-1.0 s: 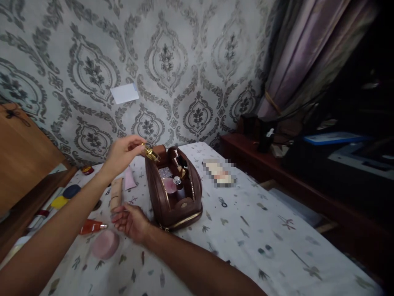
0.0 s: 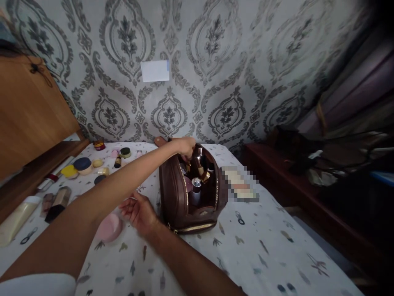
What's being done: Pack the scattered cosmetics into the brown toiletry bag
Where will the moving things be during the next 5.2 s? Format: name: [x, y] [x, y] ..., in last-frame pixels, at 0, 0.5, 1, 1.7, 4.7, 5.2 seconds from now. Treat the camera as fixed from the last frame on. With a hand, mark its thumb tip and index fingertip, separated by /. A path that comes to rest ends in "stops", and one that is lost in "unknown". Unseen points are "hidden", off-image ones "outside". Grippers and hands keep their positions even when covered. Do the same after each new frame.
left hand: [189, 161]/[192, 160] [190, 163]/[193, 163] [190, 165]/[196, 164] [191, 170]/[195, 166] [134, 216]/[152, 210] [91, 198]/[99, 196]

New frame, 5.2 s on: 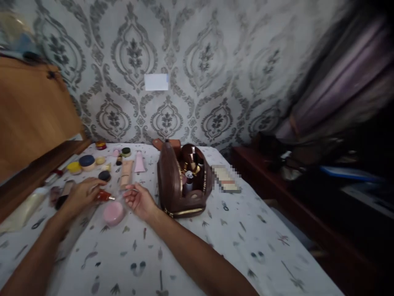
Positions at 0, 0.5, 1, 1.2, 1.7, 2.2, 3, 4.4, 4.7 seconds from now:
orange-red perfume bottle: [103, 196] [105, 196] [106, 188] [105, 187] [102, 184] [107, 186] [118, 187] [114, 196] [124, 194]
left hand: [101, 186]/[106, 186] [108, 195]/[112, 194] [111, 191]/[111, 189] [110, 190]/[110, 186] [109, 183]/[106, 180] [111, 184]/[109, 181] [115, 182]/[117, 178] [125, 196]/[126, 190] [124, 200]/[129, 186]
right hand: [136, 184]/[128, 188] [135, 182]/[127, 188] [135, 183]/[128, 187] [135, 182]/[128, 186] [132, 181]/[127, 187] [128, 184]/[125, 186] [123, 190]/[126, 186] [115, 194]/[108, 189] [117, 190]/[116, 189]

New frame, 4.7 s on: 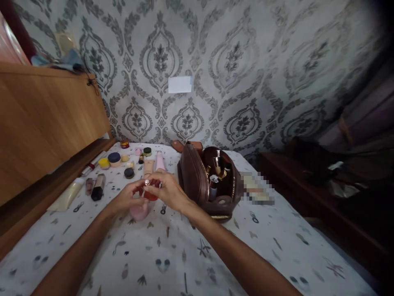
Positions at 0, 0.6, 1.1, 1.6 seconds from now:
orange-red perfume bottle: [151, 192] [150, 203] [159, 206] [161, 208]
left hand: [150, 198]/[154, 185] [147, 199]/[158, 195] [156, 219]/[167, 200] [158, 217]/[171, 203]
right hand: [145, 187]/[144, 187] [152, 191]/[151, 189] [166, 198]/[170, 198] [169, 198]/[170, 200]

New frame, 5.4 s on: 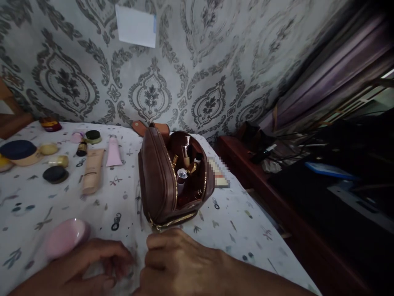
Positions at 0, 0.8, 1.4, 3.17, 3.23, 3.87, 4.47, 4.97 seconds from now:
round pink jar: [67, 238] [67, 238] [70, 236] hidden [42, 230] [39, 230] stops
left hand: [109, 281]/[125, 268] outside/[115, 276] [52, 269]/[71, 241] unknown
right hand: outside/[154, 289] [93, 220]/[99, 229] [82, 219]/[85, 219] [83, 223]/[83, 230] [83, 223]/[83, 230] [85, 224]/[82, 230] [74, 229]/[77, 235] [74, 208]/[82, 211]

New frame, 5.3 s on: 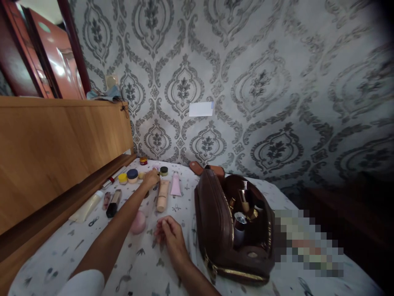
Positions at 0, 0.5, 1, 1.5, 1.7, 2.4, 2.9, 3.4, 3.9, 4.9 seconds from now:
small foundation bottle with black collar and gold cap: [156, 179] [154, 180] [152, 183] [162, 199] [163, 213] [163, 215] [156, 216] stops
left hand: [159, 177]/[156, 173] [160, 177]/[158, 173] [159, 178]/[157, 176] [164, 197]/[163, 192] [167, 217]/[164, 213] [156, 208]/[161, 206] [151, 202]/[152, 208] [150, 200]/[145, 211] [149, 201]/[144, 209] [151, 203]/[146, 209]
right hand: [161, 217]/[158, 224] [163, 218]/[157, 228] [162, 217]/[157, 227] [169, 214]/[161, 212] [168, 213]/[161, 217] [167, 212]/[165, 215] [159, 219]/[158, 216] [155, 224]/[158, 218] stops

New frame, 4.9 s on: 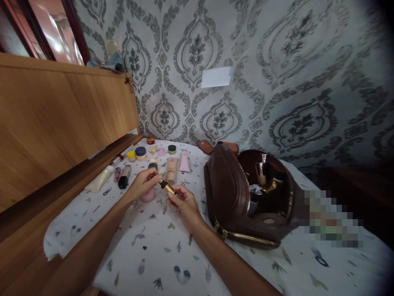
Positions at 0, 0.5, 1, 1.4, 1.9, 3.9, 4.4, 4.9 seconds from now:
small foundation bottle with black collar and gold cap: [167, 187] [166, 187] [167, 186] [166, 187] [166, 187] [310, 159] [264, 170] [256, 174]
left hand: [162, 174]/[157, 181] [162, 176]/[159, 179] [162, 178]/[163, 177] [163, 178]/[162, 179] [164, 178]/[164, 178] [173, 201]/[172, 195] unknown
right hand: [168, 193]/[170, 189] [169, 192]/[170, 190] [171, 189]/[170, 189] [171, 190]/[169, 190] [172, 192]/[168, 192] [306, 158]/[303, 161] [261, 176]/[268, 174] [259, 178]/[256, 178]

